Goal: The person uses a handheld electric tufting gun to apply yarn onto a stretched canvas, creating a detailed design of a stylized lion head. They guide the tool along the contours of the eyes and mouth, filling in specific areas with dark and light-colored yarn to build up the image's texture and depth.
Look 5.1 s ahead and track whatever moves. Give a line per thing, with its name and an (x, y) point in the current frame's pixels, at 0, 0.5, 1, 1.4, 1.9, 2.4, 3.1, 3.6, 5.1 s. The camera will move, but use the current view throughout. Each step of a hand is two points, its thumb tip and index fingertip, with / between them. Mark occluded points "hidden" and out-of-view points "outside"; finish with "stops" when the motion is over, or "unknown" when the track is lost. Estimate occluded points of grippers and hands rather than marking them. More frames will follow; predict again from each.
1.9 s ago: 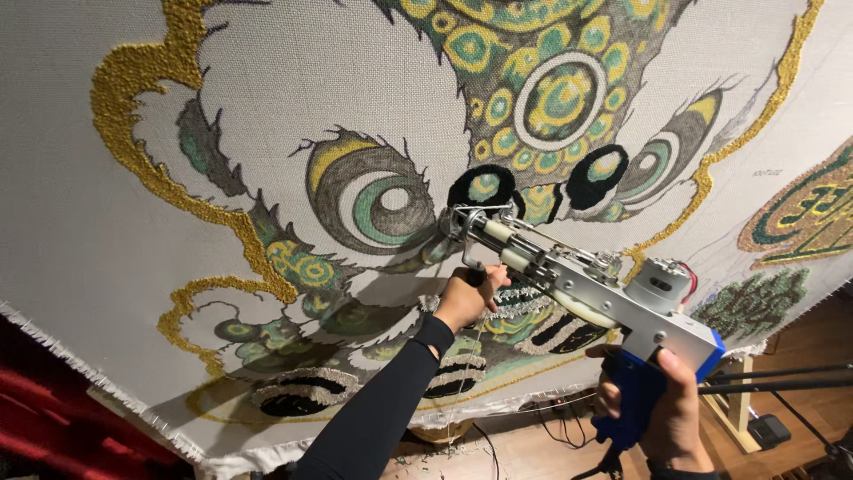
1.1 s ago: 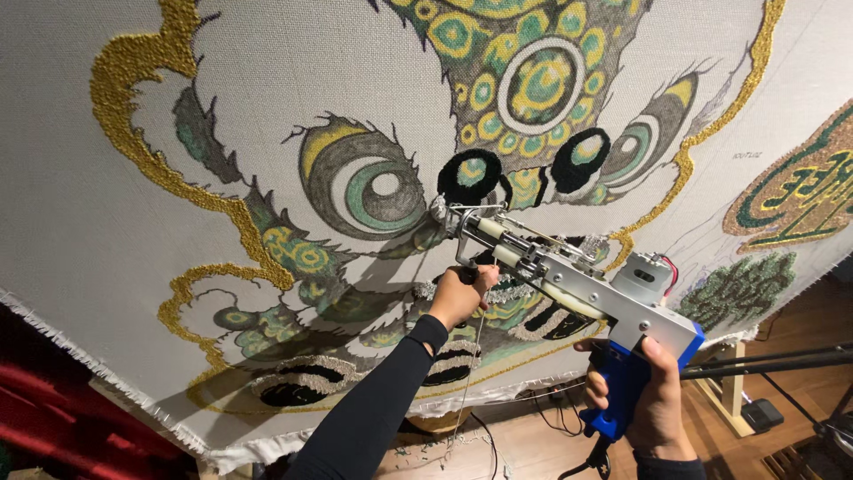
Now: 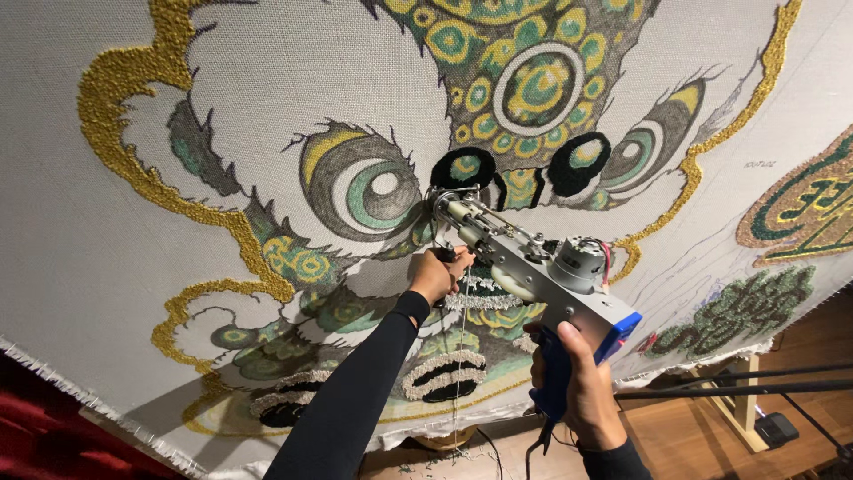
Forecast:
silver and blue tufting gun: (544, 285) (553, 283) (558, 284) (588, 293) (618, 306) (590, 301) (566, 283) (553, 281) (612, 305)
left hand: (471, 257)/(471, 254) (472, 252)/(460, 265) (476, 254)/(473, 247) (490, 270)/(492, 264) (510, 284)/(509, 279) (501, 287)/(498, 280) (485, 263)/(480, 260) (473, 254)/(472, 255) (507, 281)/(506, 280)
right hand: (567, 327)/(530, 334) (576, 326)/(539, 338) (584, 326)/(543, 337) (642, 337)/(586, 345) (681, 357)/(610, 355) (649, 349)/(583, 355) (603, 326)/(558, 337) (581, 322)/(539, 337) (674, 356)/(602, 355)

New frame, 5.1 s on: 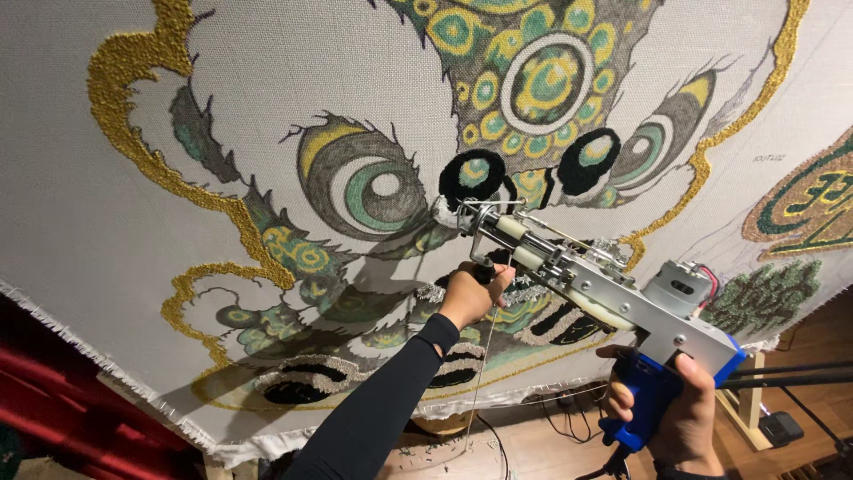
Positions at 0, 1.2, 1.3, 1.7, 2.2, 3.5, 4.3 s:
silver and blue tufting gun: (621, 301) (552, 282) (556, 285) (558, 283) (561, 282) (603, 306) (575, 290)
left hand: (512, 274)/(512, 273) (478, 254)/(474, 249) (477, 251)/(473, 246) (478, 250)/(473, 255) (485, 248)/(480, 240) (507, 287)/(507, 279) (493, 263)/(489, 259)
right hand: (685, 357)/(609, 353) (578, 328)/(541, 335) (578, 328)/(542, 338) (586, 330)/(546, 341) (592, 329)/(545, 338) (664, 357)/(598, 358) (611, 339)/(566, 342)

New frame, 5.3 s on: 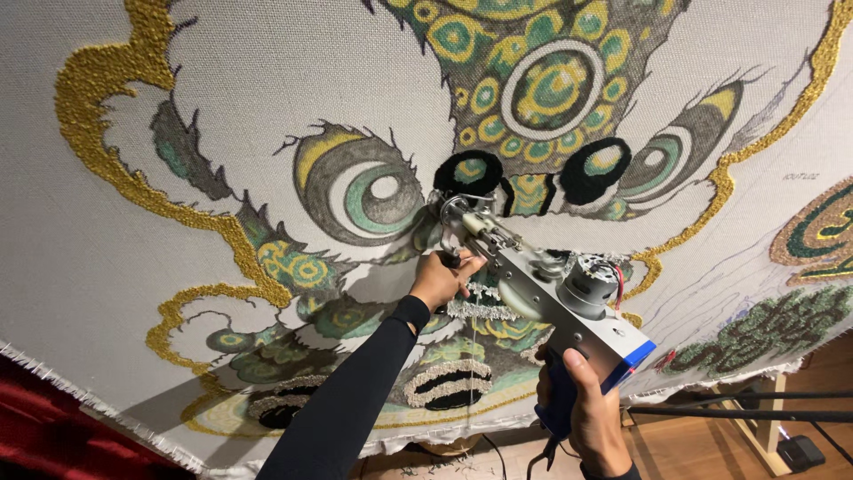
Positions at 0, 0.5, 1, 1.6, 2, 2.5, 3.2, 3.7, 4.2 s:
silver and blue tufting gun: (549, 301) (542, 300) (522, 293) (582, 291) (640, 310) (671, 324) (683, 336) (660, 341) (643, 343)
left hand: (478, 263)/(474, 256) (480, 258)/(476, 265) (477, 262)/(471, 267) (492, 271)/(496, 274) (524, 274)/(532, 270) (481, 244)/(462, 227) (446, 228)/(430, 221) (435, 223)/(431, 214) (540, 315)/(533, 284)
right hand: (571, 350)/(544, 353) (563, 355)/(548, 357) (538, 377)/(551, 353) (634, 361)/(611, 344) (714, 376)/(639, 352) (750, 401)/(671, 365) (759, 417)/(680, 374) (730, 417)/(661, 381) (709, 413)/(649, 381)

